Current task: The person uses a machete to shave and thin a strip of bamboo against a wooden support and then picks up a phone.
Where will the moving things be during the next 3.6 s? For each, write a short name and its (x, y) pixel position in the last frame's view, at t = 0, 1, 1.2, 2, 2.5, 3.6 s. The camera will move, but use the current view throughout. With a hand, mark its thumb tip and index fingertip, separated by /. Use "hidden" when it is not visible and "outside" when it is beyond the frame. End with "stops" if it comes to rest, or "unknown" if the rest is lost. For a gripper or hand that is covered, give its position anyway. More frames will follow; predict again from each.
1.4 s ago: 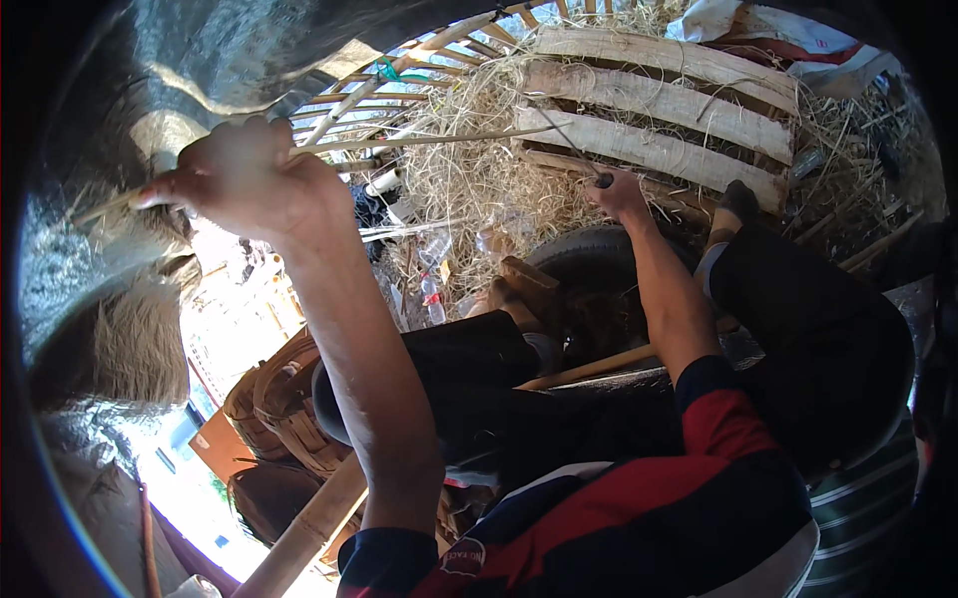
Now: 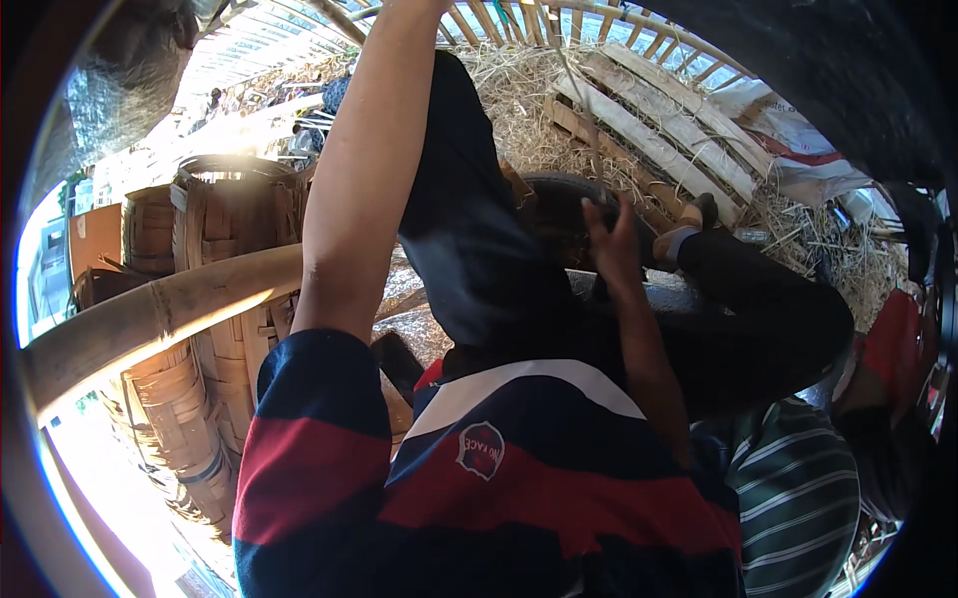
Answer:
thin bamboo strip: (563, 63) (462, 69) (465, 35) (490, 3) (545, 24) (682, 100)
black-handled machete: (599, 167) (525, 177) (558, 153) (606, 41) (589, 58) (622, 66)
left hand: outside outside outside outside/(537, 12) (581, 28)/(591, 43) (416, 362)/(381, 367)
right hand: (576, 207)/(619, 188) (493, 211)/(497, 225) (533, 200)/(537, 217) (602, 154)/(598, 68) (591, 145)/(588, 96) (651, 116)/(637, 129)

